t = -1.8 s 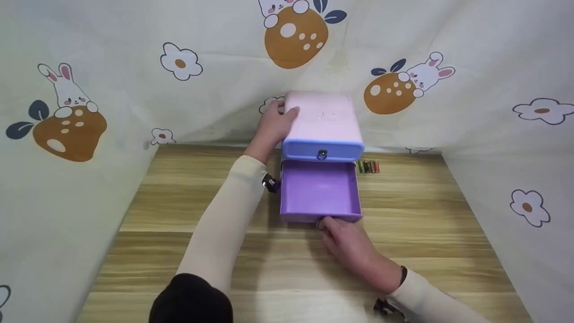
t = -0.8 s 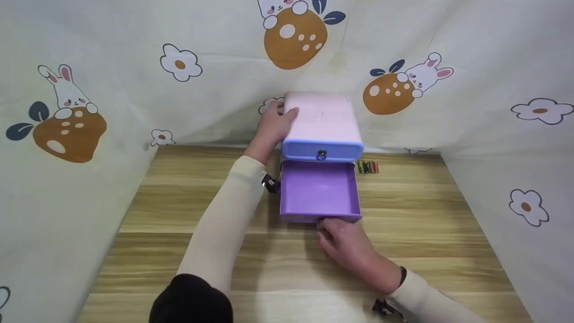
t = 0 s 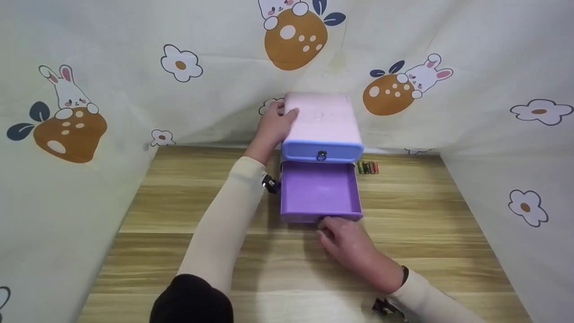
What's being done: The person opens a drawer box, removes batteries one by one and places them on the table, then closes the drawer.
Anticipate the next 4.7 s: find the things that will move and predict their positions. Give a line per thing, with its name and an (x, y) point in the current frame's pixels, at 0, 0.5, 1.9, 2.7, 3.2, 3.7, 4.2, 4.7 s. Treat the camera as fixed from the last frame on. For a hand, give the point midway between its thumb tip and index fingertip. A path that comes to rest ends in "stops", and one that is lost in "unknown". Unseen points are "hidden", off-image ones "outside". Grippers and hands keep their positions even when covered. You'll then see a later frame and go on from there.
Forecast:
purple plastic drawer: (320, 193) (320, 192) (320, 183) (319, 179) (319, 178) (318, 175) (317, 171) (316, 169)
right hand: (317, 234) (317, 233) (314, 214) (312, 205) (313, 198) (313, 190) (312, 185) (311, 184)

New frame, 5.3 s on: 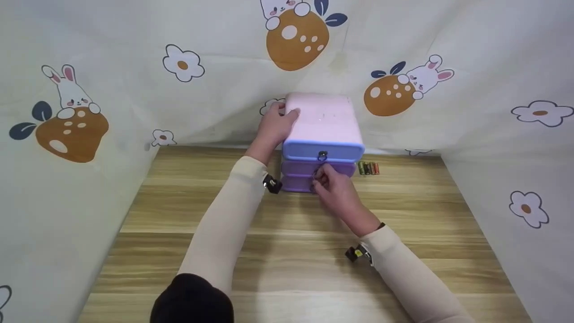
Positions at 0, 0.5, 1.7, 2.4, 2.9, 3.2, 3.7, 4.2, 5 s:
right hand: (313, 184) (313, 202) (308, 200) (313, 197) (311, 197) (311, 198) (310, 200) (311, 202) (310, 205)

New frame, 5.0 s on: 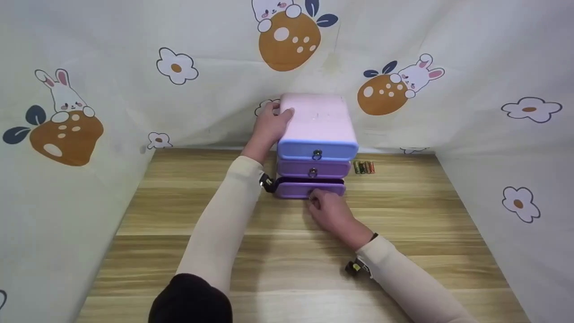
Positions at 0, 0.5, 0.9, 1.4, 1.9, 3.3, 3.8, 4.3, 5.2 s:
purple plastic drawer: (310, 189) (310, 190) (310, 191) (311, 193) (311, 193) (311, 196) (311, 197) (312, 198) (312, 203)
right hand: (306, 205) (306, 208) (306, 208) (306, 212) (309, 214) (309, 219) (309, 222) (308, 226) (308, 236)

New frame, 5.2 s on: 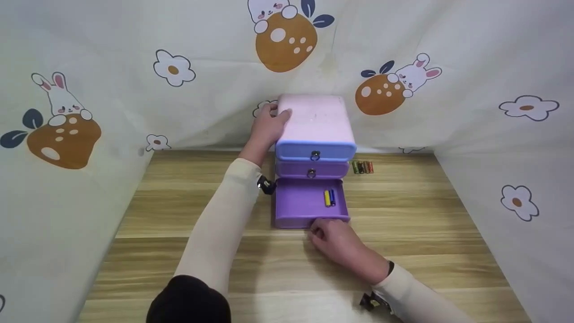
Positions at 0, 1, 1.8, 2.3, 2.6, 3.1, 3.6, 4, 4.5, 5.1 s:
yellow battery: (326, 198) (326, 198) (326, 198) (326, 198) (326, 198) (326, 198) (326, 198) (326, 198) (328, 212) (326, 213)
right hand: (307, 237) (308, 244) (308, 248) (308, 250) (308, 250) (316, 228) (318, 205) (321, 206) (324, 210) (325, 215)

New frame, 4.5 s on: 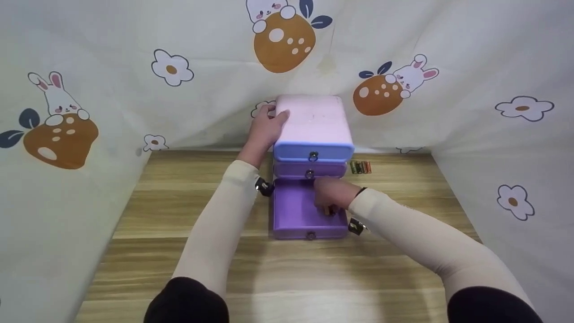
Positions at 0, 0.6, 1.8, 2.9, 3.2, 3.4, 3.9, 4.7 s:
yellow battery: (326, 210) (326, 210) hidden (331, 198) (338, 192) (343, 187) (359, 171) (375, 161)
right hand: (322, 210) (323, 215) (321, 211) (330, 205) (337, 200) (342, 194) (356, 179) (369, 166)

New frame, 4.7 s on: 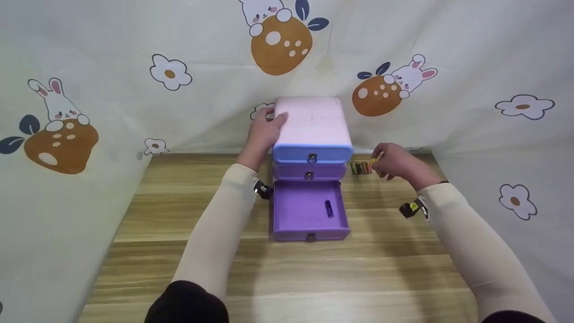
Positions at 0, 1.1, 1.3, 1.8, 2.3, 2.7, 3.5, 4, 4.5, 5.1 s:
right hand: (369, 167) (375, 161) (373, 160) (372, 162) (371, 165) (372, 165) (371, 167) (374, 167) (374, 164) (346, 185)

